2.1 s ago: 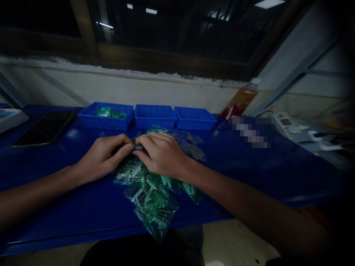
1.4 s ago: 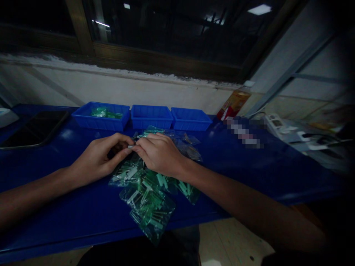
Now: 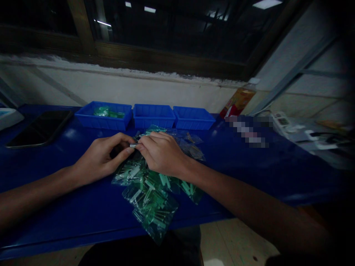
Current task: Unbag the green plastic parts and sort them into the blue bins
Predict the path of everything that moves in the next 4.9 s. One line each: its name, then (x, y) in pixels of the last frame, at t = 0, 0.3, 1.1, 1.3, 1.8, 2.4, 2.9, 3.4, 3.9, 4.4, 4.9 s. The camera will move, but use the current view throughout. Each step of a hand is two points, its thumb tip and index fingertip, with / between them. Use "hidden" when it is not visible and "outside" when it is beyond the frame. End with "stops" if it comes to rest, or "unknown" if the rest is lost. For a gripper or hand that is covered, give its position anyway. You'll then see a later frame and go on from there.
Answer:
left hand: (133, 150)/(134, 144) (132, 149)/(133, 144) (130, 147)/(129, 151) (131, 147)/(129, 152) (130, 150)/(132, 137) (130, 147)/(132, 144) (132, 151)/(134, 147) (131, 148)/(134, 142) (131, 148)/(132, 148) (131, 152)/(135, 144) (131, 149)/(131, 143)
right hand: (137, 146)/(142, 148) (134, 153)/(138, 145) (135, 152)/(138, 144) (136, 150)/(138, 145) (137, 144)/(141, 144) (134, 151)/(138, 144) (136, 144)/(143, 147) (137, 147)/(141, 145) (135, 150)/(136, 144) (136, 145)/(142, 147) (131, 151)/(137, 145)

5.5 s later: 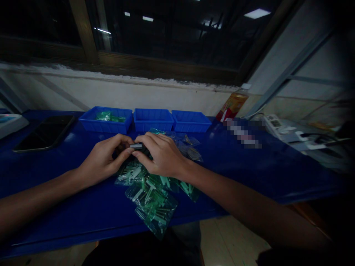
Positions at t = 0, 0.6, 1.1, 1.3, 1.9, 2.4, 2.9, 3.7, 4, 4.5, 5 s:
small pale green plastic strip: (136, 146) (136, 145) (135, 147) (137, 149) (137, 147) (138, 145) (135, 150) (136, 147) (137, 147) (168, 116) (169, 118)
left hand: (132, 150)/(132, 145) (132, 149)/(134, 143) (132, 150)/(134, 146) (131, 148)/(132, 149) (133, 150)/(135, 146) (134, 153)/(135, 142) (131, 147)/(125, 159) (132, 147)/(133, 148) (132, 147)/(130, 156) (133, 145)/(138, 141) (133, 150)/(131, 147)
right hand: (135, 153)/(137, 144) (136, 149)/(140, 147) (134, 155)/(139, 148) (136, 154)/(139, 148) (137, 150)/(141, 148) (138, 146)/(142, 148) (136, 155)/(135, 149) (138, 152)/(138, 146) (136, 150)/(139, 146) (166, 117)/(168, 117) (168, 119)/(169, 119)

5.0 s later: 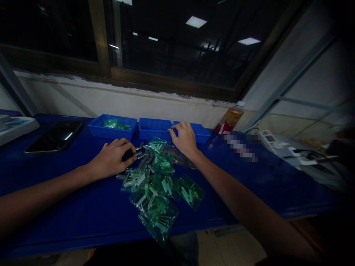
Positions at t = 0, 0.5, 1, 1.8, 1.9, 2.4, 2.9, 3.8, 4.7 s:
left hand: (136, 157)/(134, 154) (136, 152)/(135, 152) (137, 153)/(138, 157) (138, 156)/(139, 153) (138, 155)/(138, 154) (138, 157)/(139, 149) (138, 155)/(139, 155) (137, 155)/(137, 159) (137, 154)/(135, 160)
right hand: (170, 129)/(171, 129) (169, 130)/(170, 130) (143, 158)/(143, 153) (142, 156)/(146, 155) (141, 158)/(143, 150) (144, 153)/(146, 151) (140, 161)/(143, 153) stops

